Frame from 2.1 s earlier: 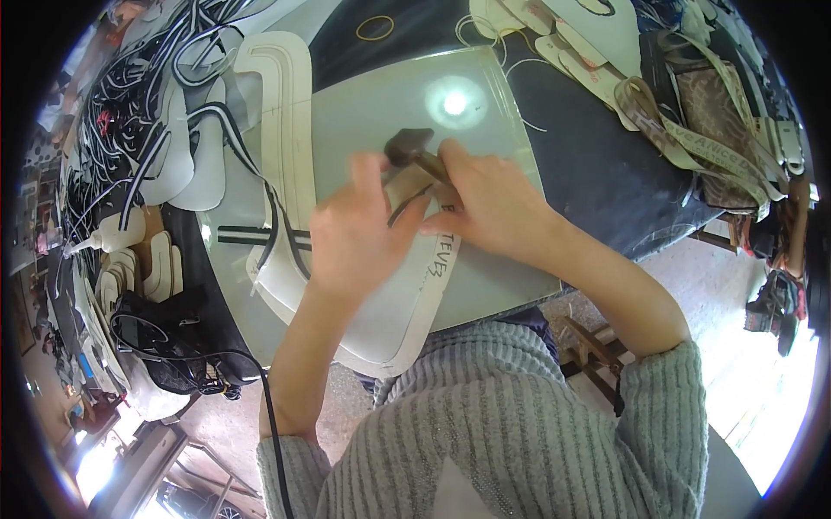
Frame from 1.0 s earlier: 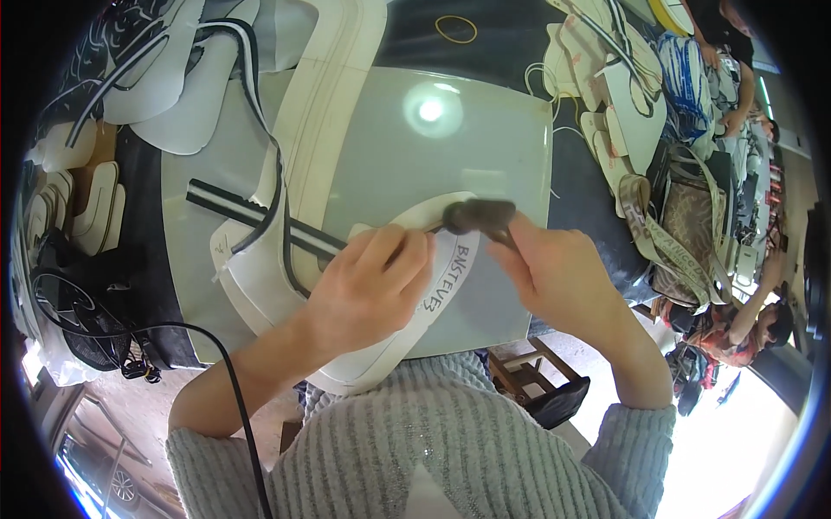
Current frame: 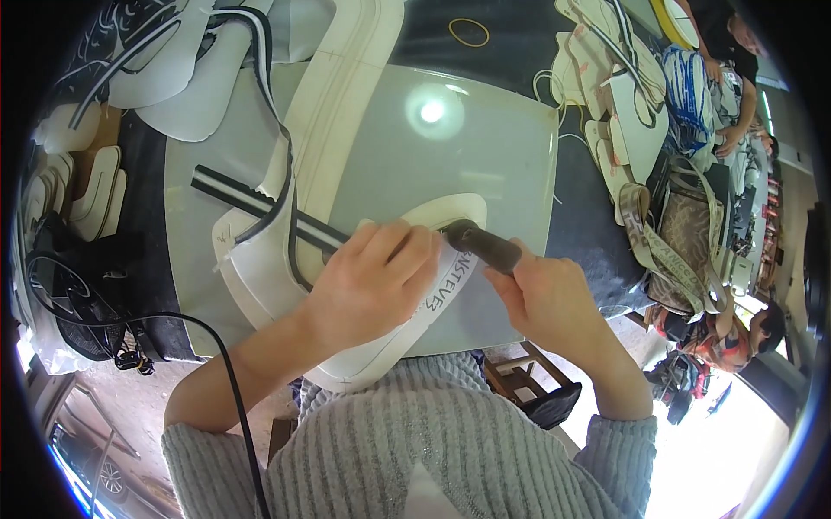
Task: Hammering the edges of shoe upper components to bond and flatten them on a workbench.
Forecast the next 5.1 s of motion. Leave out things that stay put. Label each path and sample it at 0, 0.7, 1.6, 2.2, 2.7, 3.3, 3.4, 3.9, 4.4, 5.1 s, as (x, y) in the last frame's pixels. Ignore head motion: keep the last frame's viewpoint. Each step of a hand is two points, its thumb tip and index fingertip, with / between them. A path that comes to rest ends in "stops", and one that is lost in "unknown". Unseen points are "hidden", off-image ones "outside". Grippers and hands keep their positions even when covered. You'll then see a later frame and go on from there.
hammer with wooden handle: (488, 247) (490, 240) (477, 250) (493, 267) (450, 252) (483, 250) (469, 251) (441, 265) (457, 258) (457, 256)
white shoe upper with striped trim on cream template: (293, 292) (293, 292) (294, 299) (295, 303) (293, 301) (287, 298) (288, 297) (285, 296) (284, 293) (273, 277)
left hand: (414, 266)/(430, 241) (403, 268)/(423, 244) (403, 281)/(417, 244) (399, 288)/(411, 250) (393, 292)/(406, 257) (393, 280)/(403, 258) (393, 275)/(403, 255) (385, 283)/(396, 268) (389, 285)/(404, 265) (368, 295)/(387, 281)
right hand: (489, 273)/(515, 268) (485, 267)/(511, 265) (474, 277)/(497, 273) (469, 283)/(491, 280) (458, 279)/(486, 273) (477, 280)/(506, 278) (469, 275)/(498, 272) (447, 290)/(476, 284) (463, 283)/(484, 273) (444, 286)/(480, 284)

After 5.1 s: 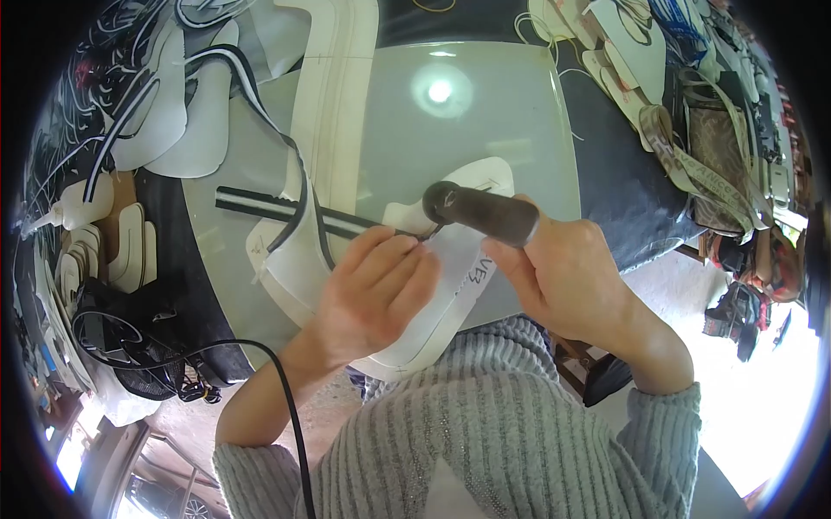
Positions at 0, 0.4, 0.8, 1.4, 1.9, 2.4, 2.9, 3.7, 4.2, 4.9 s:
hammer with wooden handle: (487, 214) (482, 223) (473, 240) (453, 253) (449, 252) (439, 254) (536, 144) (506, 213) (487, 205) (439, 259)
white shoe upper with striped trim on cream template: (313, 278) (314, 265) (312, 268) (309, 267) (305, 264) (299, 260) (361, 299) (335, 242) (337, 249) (337, 253)
left hand: (411, 275)/(425, 257) (415, 268)/(424, 243) (414, 276)/(426, 263) (409, 277)/(422, 271) (406, 272)/(417, 267) (414, 264)/(412, 251) (275, 289)/(229, 271) (410, 280)/(391, 248) (413, 285)/(395, 264) (414, 284)/(413, 275)
right hand: (481, 247)/(518, 239) (486, 252)/(520, 249) (477, 265)/(513, 257) (471, 278)/(503, 270) (467, 275)/(498, 264) (471, 277)/(489, 267) (508, 160)/(529, 168) (497, 242)/(494, 244) (481, 234)/(484, 235) (460, 273)/(484, 258)

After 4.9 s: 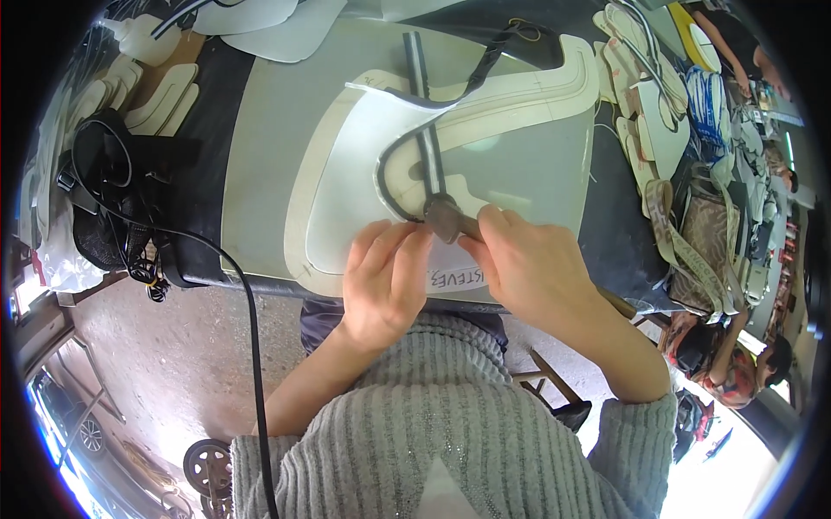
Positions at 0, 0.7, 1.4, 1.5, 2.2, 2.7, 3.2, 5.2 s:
hammer with wooden handle: (453, 222) (485, 232) (461, 259) (462, 255) (559, 248) (542, 246) (506, 229) (562, 116)
white shoe upper with striped trim on cream template: (364, 182) (376, 174) (380, 164) (379, 165) (419, 175) (424, 166) (426, 167) (432, 146)
left hand: (417, 241)/(425, 226) (409, 256)/(421, 240) (399, 238)/(413, 230) (399, 239)/(410, 233) (454, 255)/(472, 203) (447, 232)/(480, 211) (441, 239)/(477, 216) (463, 223)/(485, 175)
right hand: (468, 240)/(493, 235) (475, 254)/(503, 255) (462, 280)/(488, 280) (461, 276)/(487, 278) (537, 258)/(539, 267) (530, 264)/(544, 277) (517, 250)/(538, 269) (553, 133)/(574, 144)

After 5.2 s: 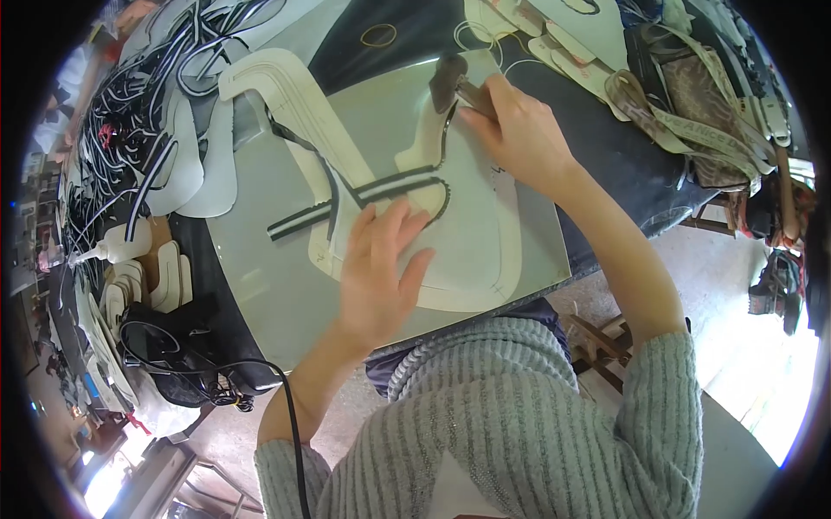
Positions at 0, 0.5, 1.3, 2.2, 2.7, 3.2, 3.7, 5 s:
hammer with wooden handle: (462, 90) (462, 222) (480, 202) (456, 249) (465, 227) (458, 244) (487, 88) (464, 239)
white shoe upper with striped trim on cream template: (361, 208) (367, 223) (360, 221) (359, 224) (357, 219) (383, 245) (416, 271) (384, 224)
left hand: (429, 252)/(414, 206) (424, 248)/(423, 237) (409, 255)/(409, 237) (410, 254)/(408, 243) (398, 259)/(404, 243) (375, 250)/(363, 213) (389, 286)/(357, 250) (425, 269)/(429, 254)
right hand: (463, 113)/(494, 106) (480, 240)/(511, 235) (479, 238)/(513, 232) (467, 271)/(500, 269) (461, 261)/(496, 255) (475, 264)/(502, 258) (473, 146)/(512, 121) (476, 263)/(513, 262)

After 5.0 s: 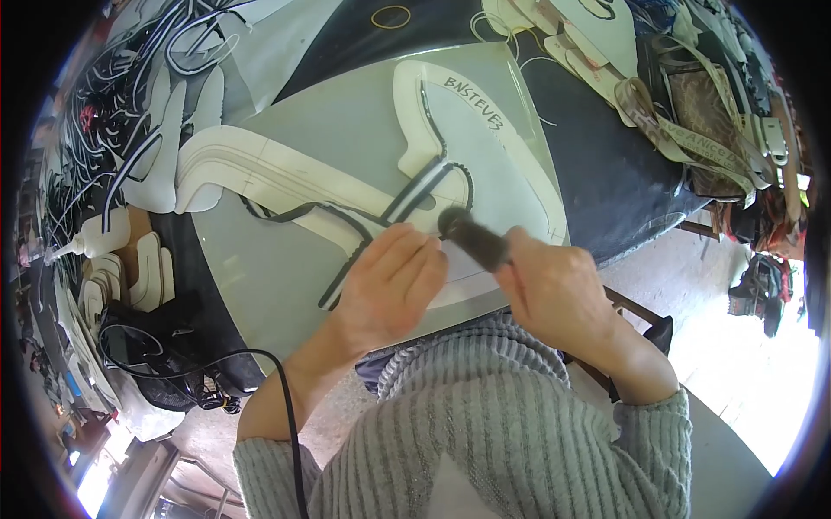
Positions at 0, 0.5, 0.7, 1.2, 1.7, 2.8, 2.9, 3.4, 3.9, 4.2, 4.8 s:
hammer with wooden handle: (476, 240) (479, 252) (467, 260) (467, 256) (451, 257) (431, 251) (434, 251) (428, 249) (412, 235) (417, 239) (405, 231)
white shoe upper with striped trim on cream template: (390, 221) (433, 258) (429, 264) (423, 259) (416, 261) (396, 255) stops
left hand: (432, 270)/(438, 254) (407, 265)/(425, 245) (409, 265)/(423, 249) (394, 264)/(410, 250) (389, 258)/(405, 238) (365, 240)/(376, 232) (366, 239)/(375, 232) (361, 249)/(377, 233) (354, 247)/(367, 228) (345, 229)/(360, 205) (343, 229)/(349, 214)
right hand: (489, 266)/(525, 265) (484, 275)/(519, 273) (474, 280)/(511, 276) (473, 279)/(509, 275) (459, 281)/(495, 276) (440, 276)/(481, 268) (435, 275)/(478, 267) (436, 272)/(475, 267) (423, 258)/(467, 249) (428, 264)/(468, 254) (419, 254)/(457, 243)

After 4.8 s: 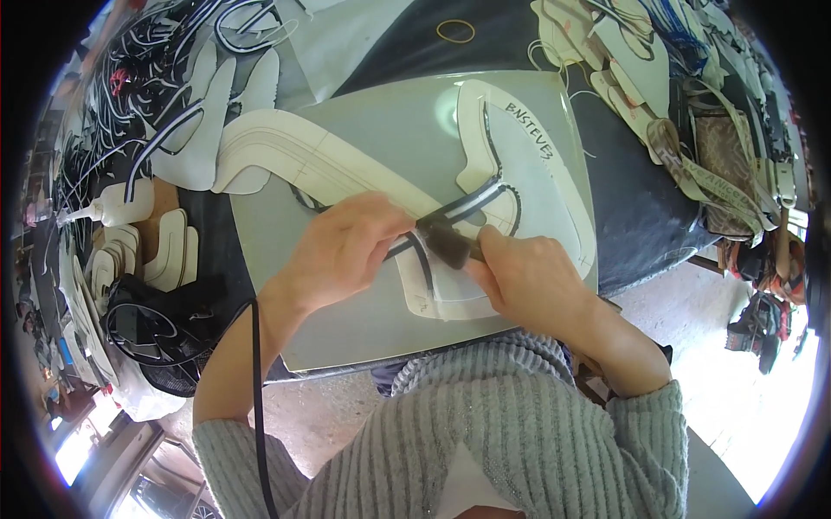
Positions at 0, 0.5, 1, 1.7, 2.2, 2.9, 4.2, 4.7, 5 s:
hammer with wooden handle: (449, 243) (434, 174) (494, 117) (540, 284) (435, 216) (597, 181) (414, 203) (426, 199) (410, 221)
white shoe upper with striped trim on cream template: (438, 269) (437, 256) (416, 233) (389, 295) (381, 300) (381, 310) (416, 312) (407, 314) (408, 318)
left hand: (389, 233)/(402, 220) (395, 279)/(368, 256) (400, 253)/(376, 196) (383, 265)/(360, 217) (377, 215)/(359, 188) (366, 273)/(333, 240) (400, 281)/(398, 258) (388, 263)/(370, 246) (386, 259)/(382, 255)
right hand: (461, 266)/(496, 259) (463, 206)/(464, 180) (505, 120)/(530, 99) (525, 308)/(532, 297) (412, 265)/(414, 215) (593, 103)/(589, 118) (430, 223)/(453, 204) (440, 215)/(457, 199) (427, 226)/(447, 209)

